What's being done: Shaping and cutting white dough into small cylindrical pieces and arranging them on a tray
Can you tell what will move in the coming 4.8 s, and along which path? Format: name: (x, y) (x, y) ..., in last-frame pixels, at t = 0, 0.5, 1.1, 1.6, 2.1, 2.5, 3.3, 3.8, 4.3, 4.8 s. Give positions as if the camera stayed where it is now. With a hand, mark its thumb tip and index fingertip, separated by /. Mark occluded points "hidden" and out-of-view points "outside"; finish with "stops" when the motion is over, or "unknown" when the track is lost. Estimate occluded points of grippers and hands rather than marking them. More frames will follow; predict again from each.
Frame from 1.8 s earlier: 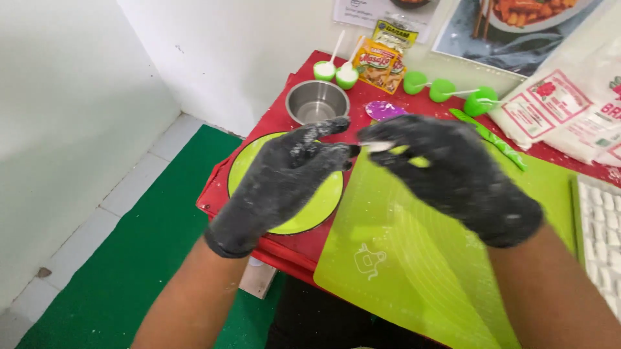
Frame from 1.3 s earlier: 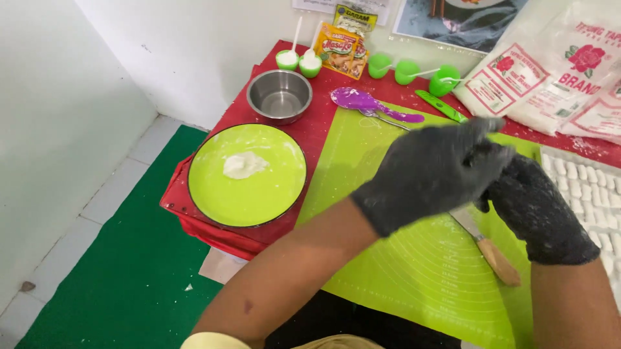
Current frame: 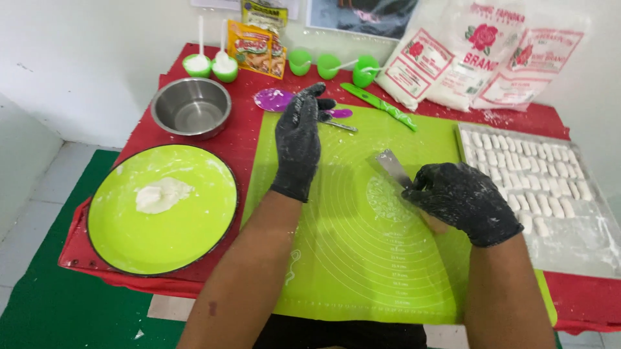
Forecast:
small white dough piece: hidden hidden (394, 138) (401, 139) (383, 141) (387, 139) (389, 146) (389, 146) (384, 141) (379, 137)
metal scraper with wooden handle: (411, 188) (370, 113) (376, 112) stops
left hand: (309, 99)/(320, 87) (303, 95)/(313, 79) (346, 113)/(354, 97) (366, 129)/(368, 117) (378, 137)/(382, 133) (378, 139)/(381, 131) (381, 138)/(389, 133) (378, 144)/(380, 133) (375, 135)/(377, 130) (376, 145)/(376, 133)
right hand: (404, 194)/(419, 193) (365, 117)/(383, 113) (391, 122)/(386, 137) (385, 140)/(380, 124) (375, 146)/(379, 110) (381, 145)/(387, 122) (376, 151)/(388, 128) (370, 148)/(384, 125) (381, 139)/(383, 124) (384, 144)/(393, 130)

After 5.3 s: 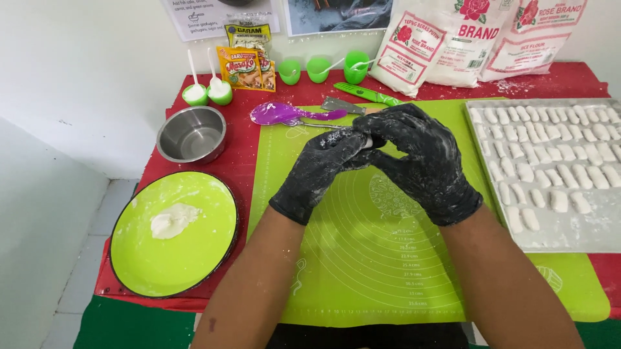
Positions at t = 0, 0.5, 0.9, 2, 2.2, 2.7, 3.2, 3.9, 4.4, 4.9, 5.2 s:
small white dough piece: (369, 142) (369, 144) (361, 138) hidden hidden (319, 175) (317, 167) (316, 171) (326, 164) (335, 157) (341, 152)
left hand: (360, 138)/(364, 131) (361, 144)/(363, 130) (357, 138)/(362, 127) (338, 125)/(367, 107) (395, 159)/(393, 118) (270, 132)/(282, 106) (283, 117)/(316, 95) (264, 124)/(285, 95) (344, 155)/(362, 149) (264, 127)/(258, 103) (289, 122)/(317, 95)
right hand: (350, 147)/(358, 120) (342, 145)/(348, 123) (346, 148)/(348, 127) (296, 203)/(289, 164) (361, 130)/(358, 108) (315, 186)/(309, 167) (309, 184)/(302, 153) (309, 181)/(306, 160) (323, 168)/(323, 124) (302, 180)/(289, 159) (334, 155)/(334, 140)

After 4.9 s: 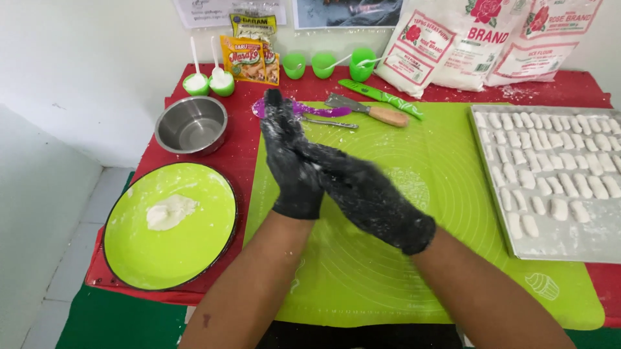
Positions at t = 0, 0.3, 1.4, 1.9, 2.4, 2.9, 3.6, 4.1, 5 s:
small white dough piece: (342, 152) (348, 148) (342, 146) (369, 131) (376, 126) (377, 121) (369, 118) (372, 122) (402, 155)
left hand: (270, 119)/(264, 94) (295, 115)/(325, 88) (280, 113)/(304, 83) (338, 117)/(356, 110) (378, 129)/(375, 115) (369, 120)/(376, 110) (371, 122)/(369, 112) (375, 129)/(375, 119) (393, 139)/(409, 117)
right hand: (308, 174)/(295, 152) (340, 150)/(342, 135) (336, 147)/(331, 133) (350, 135)/(361, 111) (368, 134)/(371, 115) (375, 130)/(377, 108) (382, 130)/(381, 116) (370, 133)/(372, 109) (319, 168)/(321, 123)

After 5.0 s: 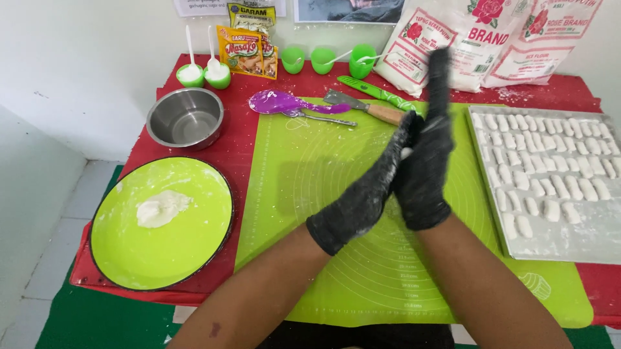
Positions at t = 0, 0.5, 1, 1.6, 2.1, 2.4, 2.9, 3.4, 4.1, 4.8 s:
small white dough piece: (406, 153) (325, 169) (371, 189) (381, 202) (381, 194) hidden hidden hidden hidden (394, 203)
left hand: (396, 137)/(411, 116) (260, 113)/(274, 80) (294, 109)/(304, 81) (296, 97)/(306, 59) (366, 219)/(355, 176) (341, 247)/(324, 199) stops
right hand: (321, 165)/(324, 119) (314, 180)/(312, 155) (369, 194)/(354, 160) (384, 210)/(371, 178) (388, 209)/(374, 175) (396, 248)/(386, 211) (373, 240)/(372, 183) (347, 122)/(305, 83) (413, 277)/(399, 228) (396, 223)/(392, 180)

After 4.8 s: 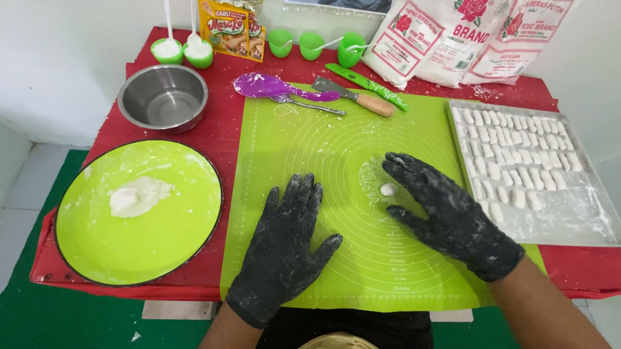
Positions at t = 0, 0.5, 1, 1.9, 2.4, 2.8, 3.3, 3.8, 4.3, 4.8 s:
small white dough piece: (388, 190) (386, 199) (390, 203) (398, 212) (377, 181) (363, 160) (390, 194) (369, 171) (353, 151) (388, 188)
right hand: (389, 210)/(388, 167) (391, 220)/(387, 192) (338, 177)/(336, 131) (396, 254)/(400, 206) (349, 191)/(347, 143) (336, 86)/(319, 36) (401, 248)/(393, 198) (360, 202)/(352, 155) (354, 86)/(324, 32) (401, 254)/(388, 207)

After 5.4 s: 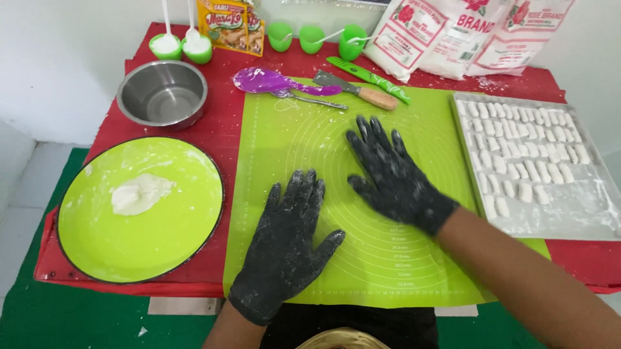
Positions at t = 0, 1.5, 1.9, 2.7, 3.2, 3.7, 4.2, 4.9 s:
small white dough piece: hidden (383, 174) (384, 174) (405, 215) (385, 184) (369, 157) (388, 189) (398, 197)
right hand: (351, 178)/(350, 133) (390, 175)/(380, 172) (384, 158)/(375, 131) (410, 261)/(406, 208) (362, 205)/(362, 156) (346, 61)/(327, 20) (401, 244)/(390, 194) (394, 206)/(417, 179)

